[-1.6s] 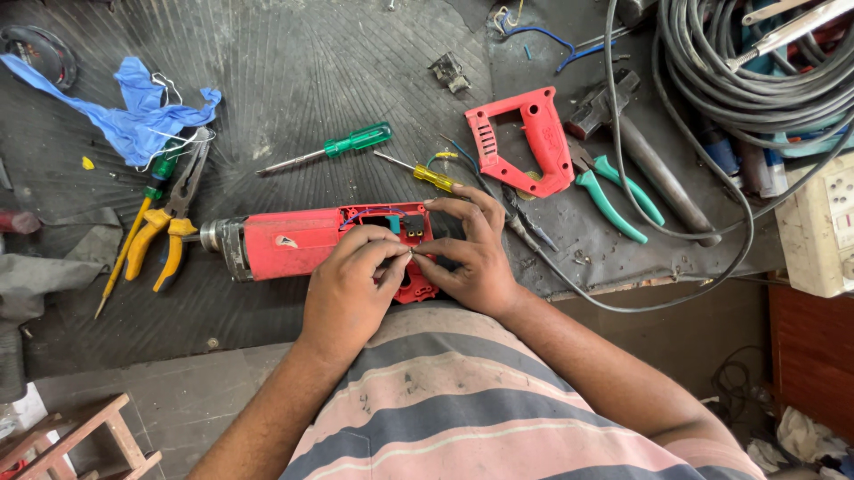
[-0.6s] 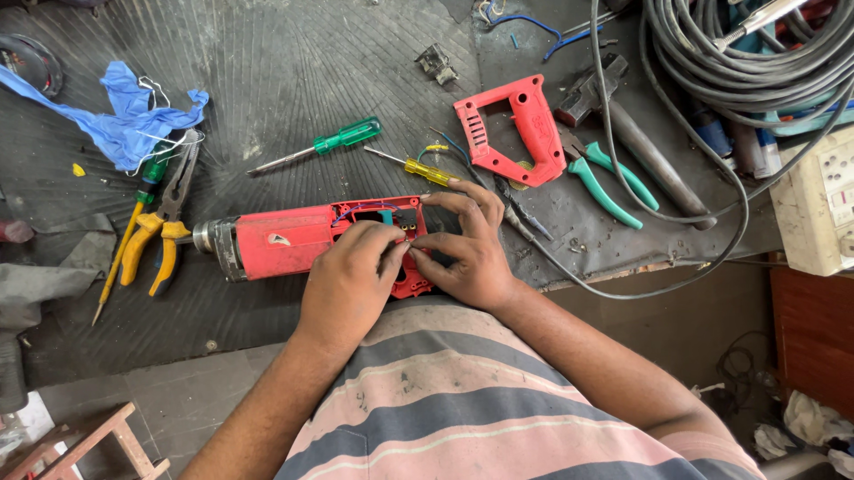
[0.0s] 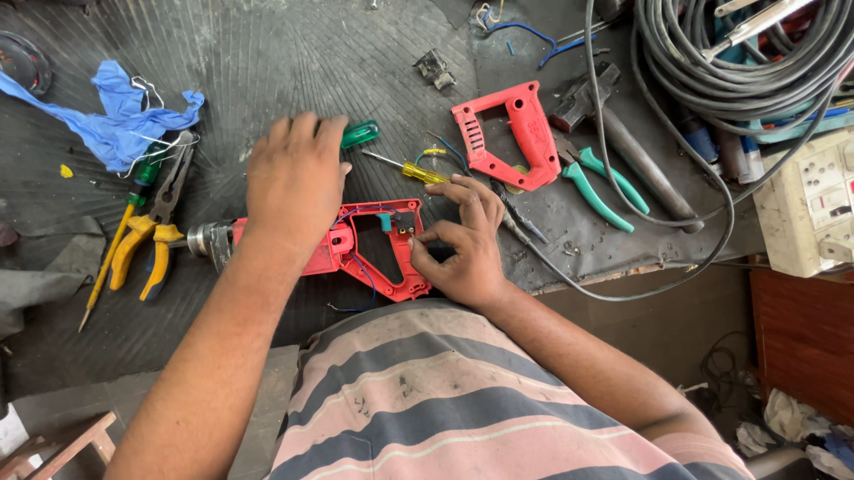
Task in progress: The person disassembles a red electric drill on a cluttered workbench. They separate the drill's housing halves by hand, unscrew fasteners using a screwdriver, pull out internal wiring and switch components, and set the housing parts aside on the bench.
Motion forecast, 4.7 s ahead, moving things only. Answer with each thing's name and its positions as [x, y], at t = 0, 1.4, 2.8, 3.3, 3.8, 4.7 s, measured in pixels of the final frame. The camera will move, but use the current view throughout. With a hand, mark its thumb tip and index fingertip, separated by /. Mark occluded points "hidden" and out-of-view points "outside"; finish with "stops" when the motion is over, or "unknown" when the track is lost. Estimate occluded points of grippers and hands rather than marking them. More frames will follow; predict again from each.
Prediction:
green-handled screwdriver: [350, 136] [412, 243] [427, 242] [429, 230] [395, 230] hidden
left hand: [348, 168]/[343, 126] [415, 249]/[407, 218] [459, 272]/[476, 247] [437, 265]/[471, 237] [450, 268]/[477, 234] [449, 257]/[475, 223]
right hand: [418, 245]/[427, 245] [412, 251]/[426, 242] [414, 257]/[421, 222] [436, 244]/[437, 221] [423, 250]/[422, 223] [424, 245]/[418, 201]

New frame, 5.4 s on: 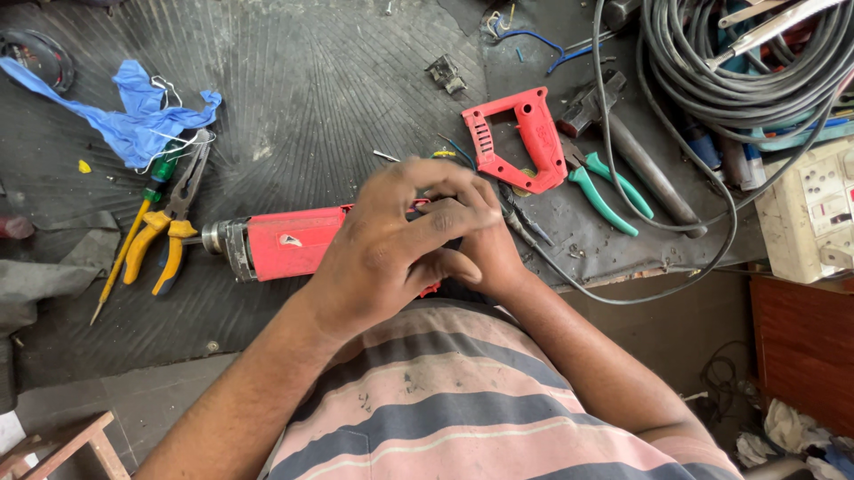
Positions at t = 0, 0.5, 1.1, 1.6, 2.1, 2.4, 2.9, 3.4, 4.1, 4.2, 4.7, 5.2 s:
green-handled screwdriver: [422, 205] [432, 215] [444, 226] hidden hidden hidden hidden hidden [325, 169] [308, 175] [242, 197] [228, 194]
short blue wire: hidden hidden hidden hidden hidden [359, 308] [359, 308] [359, 308] [359, 308] [359, 308] [359, 308] [385, 298]
left hand: [454, 251]/[485, 216] [470, 244]/[496, 215] [465, 258]/[490, 231] [458, 258]/[494, 228] [456, 237]/[458, 248] [456, 231]/[445, 248] [484, 228]/[493, 231] [500, 208]/[490, 221] [355, 171]/[360, 175] [329, 194]/[322, 188] [267, 225]/[269, 195] [361, 319]/[384, 276]
right hand: [429, 247]/[429, 201] [424, 239]/[427, 196] [424, 245]/[429, 207] [425, 246]/[428, 206] [424, 238]/[437, 206] [420, 237]/[431, 212] [422, 235]/[422, 203] [426, 233]/[428, 202] [414, 229]/[413, 200] [415, 231]/[412, 199] [435, 239]/[432, 217] [414, 310]/[403, 299]

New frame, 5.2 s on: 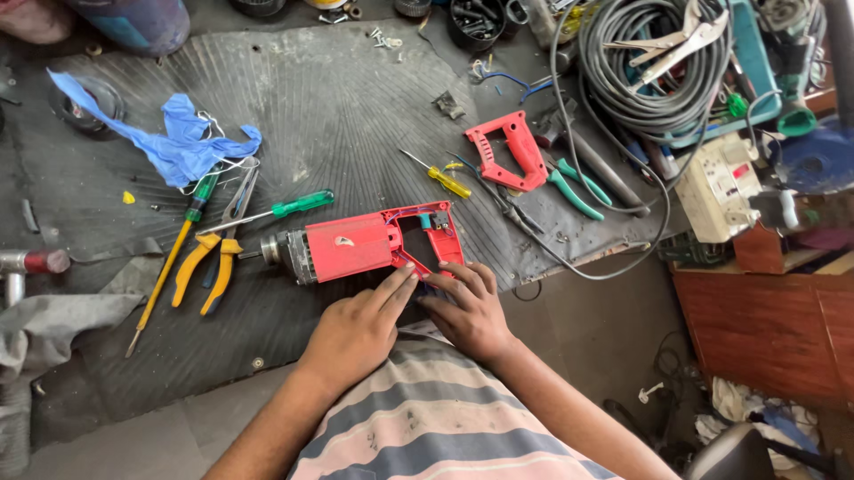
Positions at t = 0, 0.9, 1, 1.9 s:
short blue wire: [419, 291] [472, 289] [475, 284] [480, 239]
left hand: [390, 321]/[409, 277] [407, 301]/[420, 273] [408, 301]/[420, 273] [414, 295]/[417, 273]
right hand: [431, 310]/[423, 299] [456, 281]/[459, 270] [460, 278]/[463, 267] [470, 248]/[472, 242]

